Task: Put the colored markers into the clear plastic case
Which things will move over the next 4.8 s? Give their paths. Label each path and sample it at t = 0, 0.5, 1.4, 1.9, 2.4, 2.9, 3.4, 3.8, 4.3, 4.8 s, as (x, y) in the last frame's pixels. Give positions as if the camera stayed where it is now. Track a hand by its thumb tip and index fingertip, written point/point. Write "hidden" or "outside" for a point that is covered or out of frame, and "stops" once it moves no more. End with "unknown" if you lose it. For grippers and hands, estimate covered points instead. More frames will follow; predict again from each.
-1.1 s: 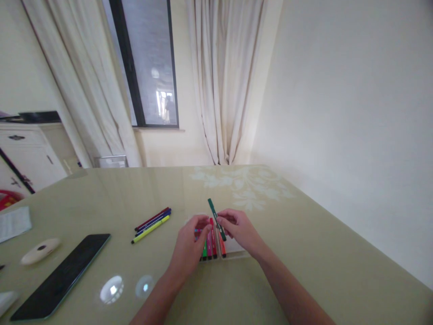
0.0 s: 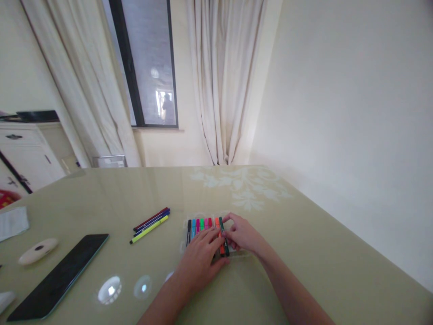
yellow marker: (150, 229) (161, 220) (217, 218) (233, 232) (227, 235) (225, 239) stops
blue marker: (151, 225) (151, 225) (151, 225) (151, 225) (151, 225) (160, 217) (206, 220) (238, 219) (230, 235) (229, 236)
purple marker: (153, 221) (153, 221) (153, 221) (153, 221) (153, 221) (153, 221) (153, 221) (153, 221) (153, 221) (158, 214)
left hand: (228, 259)/(229, 239) (157, 227)/(158, 227) (212, 222)/(215, 224) (228, 259)/(231, 240) (231, 259)/(235, 243) (154, 224)/(156, 220) (208, 221)/(209, 221) (231, 259)/(232, 237) (228, 258)/(234, 240) (161, 219)/(164, 213)
right hand: (224, 234)/(222, 225) (226, 225)/(223, 223) (218, 213)/(217, 220) (231, 221)/(229, 224) (228, 227)/(228, 229) (230, 220)/(229, 227) (212, 220)/(212, 226) (237, 209)/(237, 216) (230, 229)/(230, 227) (230, 225)/(230, 227)

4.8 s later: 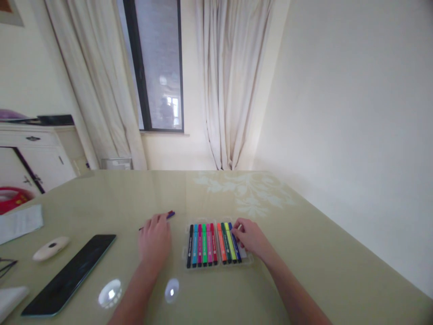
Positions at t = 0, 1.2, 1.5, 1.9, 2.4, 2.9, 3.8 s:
purple marker: (167, 217) (245, 223) (238, 239) (237, 240) (240, 244) stops
dark red marker: (168, 213) (168, 213) (168, 213) (168, 213) (171, 222) (231, 218) (234, 224)
left hand: (166, 222)/(170, 216) (234, 263)/(236, 241) (233, 264)/(235, 241) (234, 265)/(239, 245) (161, 226)/(158, 228) (219, 230)/(223, 229) (225, 239)/(225, 230)
right hand: (235, 231)/(234, 234) (239, 217)/(239, 224) (234, 232)/(234, 231) (234, 236)/(233, 234) (240, 218)/(240, 225) (220, 222)/(220, 228) (227, 218)/(223, 216)

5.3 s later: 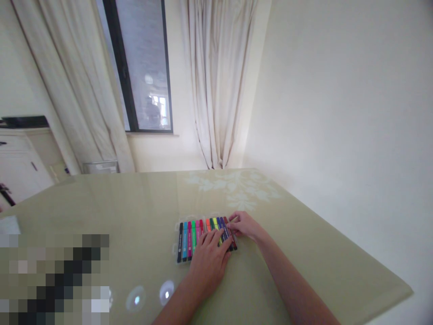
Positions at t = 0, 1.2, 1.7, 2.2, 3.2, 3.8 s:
clear plastic marker case: (206, 237) (211, 225) (210, 224) (210, 222) (208, 225) (215, 227)
left hand: (228, 252)/(234, 238) (221, 235)/(214, 214) (213, 231)/(215, 218) (213, 229)/(213, 216) (211, 230)/(215, 219) (215, 245)/(214, 221)
right hand: (225, 226)/(229, 222) (218, 222)/(217, 215) (217, 228)/(207, 219) (216, 231)/(206, 222) (224, 217)/(216, 211) (229, 210)/(224, 206)

